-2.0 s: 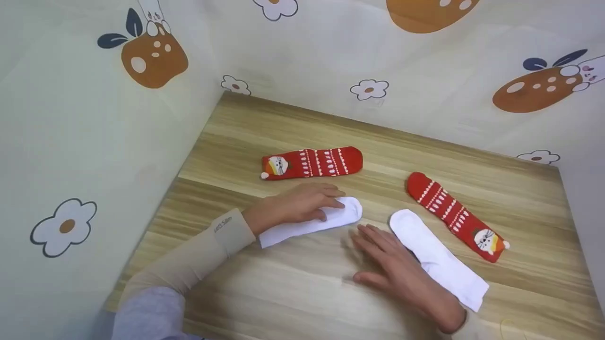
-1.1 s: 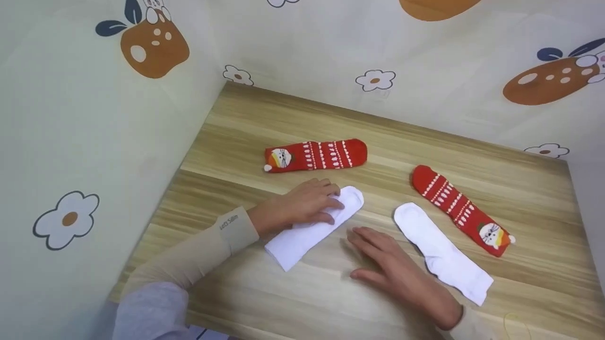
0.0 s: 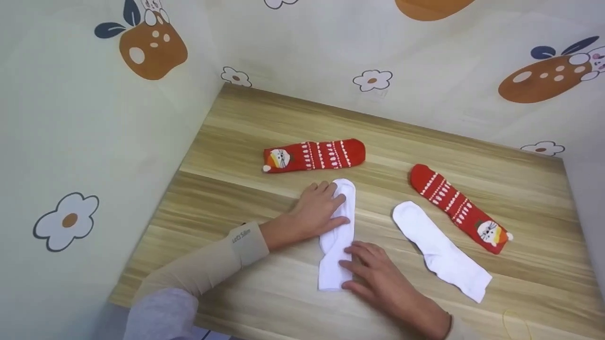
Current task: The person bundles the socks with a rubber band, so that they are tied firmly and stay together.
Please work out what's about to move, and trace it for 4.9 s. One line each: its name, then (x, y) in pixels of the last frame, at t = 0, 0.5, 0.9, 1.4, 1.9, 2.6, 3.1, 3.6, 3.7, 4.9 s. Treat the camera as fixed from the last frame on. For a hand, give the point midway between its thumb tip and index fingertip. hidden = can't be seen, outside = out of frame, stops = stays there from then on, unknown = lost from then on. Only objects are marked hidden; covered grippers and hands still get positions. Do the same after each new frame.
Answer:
white sock: (337, 235) (341, 238) (345, 242) (344, 246) (341, 251) stops
left hand: (342, 212) (330, 213) (322, 220) (313, 227) (304, 238) (312, 238) (352, 223) (371, 220) (374, 220) (400, 212)
right hand: (336, 277) (347, 277) (358, 272) (371, 263) (373, 259) (376, 257) (397, 255) (418, 259) (421, 260) (475, 273)

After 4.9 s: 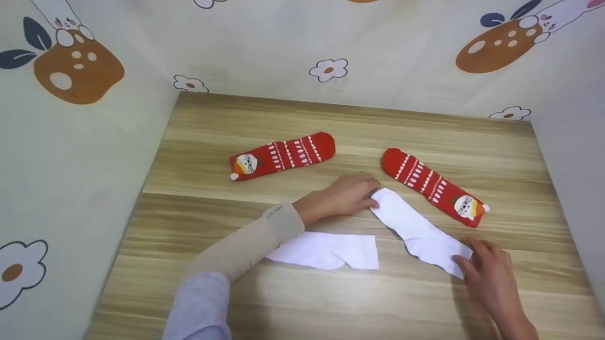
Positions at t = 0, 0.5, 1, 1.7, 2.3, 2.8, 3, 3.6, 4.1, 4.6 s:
white sock: (422, 233) (419, 236) (414, 232) (396, 221) (375, 216) (359, 216) (352, 218) (333, 234) (322, 245) (320, 249)
left hand: (376, 201) (378, 202) (369, 199) (347, 193) (323, 194) (305, 200) (297, 206) (276, 223) (265, 234) (263, 242)
right hand: (456, 250) (458, 258) (460, 252) (443, 241) (426, 231) (410, 226) (404, 225) (381, 232) (369, 240) (362, 241)

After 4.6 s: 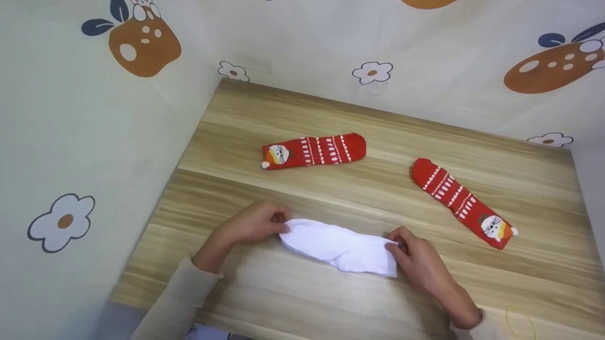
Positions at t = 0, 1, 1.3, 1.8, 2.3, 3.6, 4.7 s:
red patterned sock with cat face: (314, 151) (314, 151) (314, 151) (315, 151) (315, 152) (340, 160) (351, 163)
left hand: (287, 231) (277, 194) (272, 179) (266, 155) (272, 160) (306, 190) (327, 201)
right hand: (383, 245) (390, 213) (382, 198) (377, 186) (374, 185) (368, 185) (351, 196)

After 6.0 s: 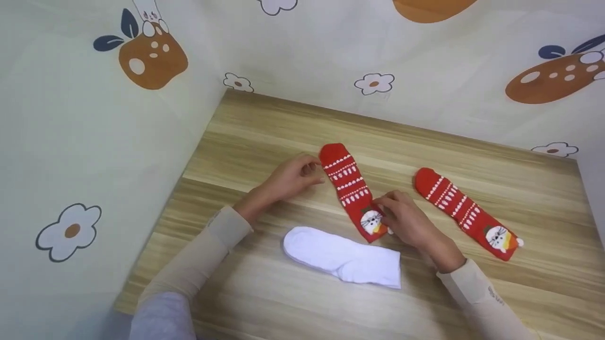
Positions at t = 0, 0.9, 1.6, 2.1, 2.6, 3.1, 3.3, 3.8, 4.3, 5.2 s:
red patterned sock with cat face: (353, 192) (351, 195) (353, 193) (357, 192) (359, 195) (358, 208) (356, 216) (351, 235) (345, 252) (343, 256)
left hand: (320, 174) (316, 163) (312, 165) (307, 169) (307, 173) (303, 186) (301, 195) (295, 215) (289, 233) (288, 235)
right hand: (372, 214) (386, 211) (394, 205) (403, 205) (409, 210) (410, 222) (409, 228) (404, 244) (395, 257) (392, 256)

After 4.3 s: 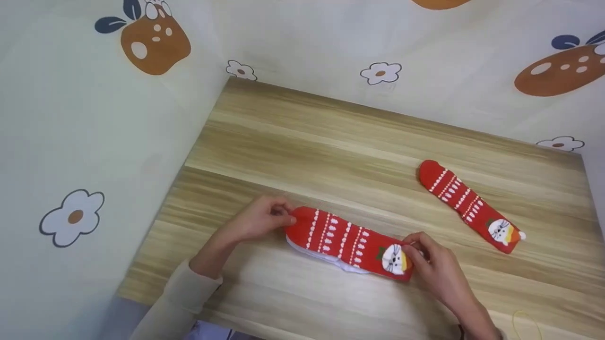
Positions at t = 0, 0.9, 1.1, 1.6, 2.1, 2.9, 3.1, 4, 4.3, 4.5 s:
left hand: (292, 223) (291, 225) (297, 218) (327, 194) (361, 182) (396, 172) (403, 173) (421, 170) stops
right hand: (398, 248) (394, 248) (399, 247) (441, 239) (489, 238) (527, 242) (524, 239) (512, 231) (506, 229) (504, 229)

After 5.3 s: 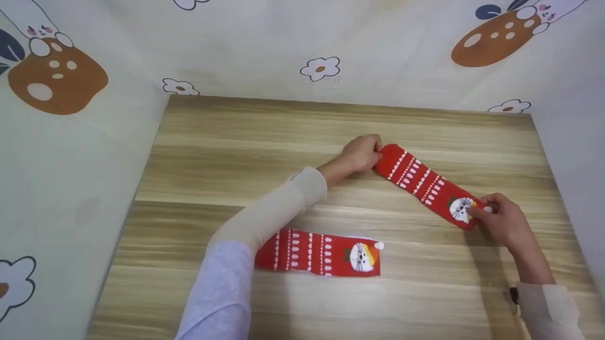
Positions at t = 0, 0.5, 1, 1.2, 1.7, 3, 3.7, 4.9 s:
red patterned sock with cat face: (424, 184) (422, 182) (415, 184) (411, 187) (398, 191) (353, 208) (335, 218) (314, 253)
left hand: (375, 158) (371, 154) (359, 158) (355, 160) (338, 166) (288, 195) (273, 212) (249, 248)
right hand: (470, 208) (468, 208) (465, 209) (463, 211) (454, 214) (411, 217) (389, 222) (365, 248)

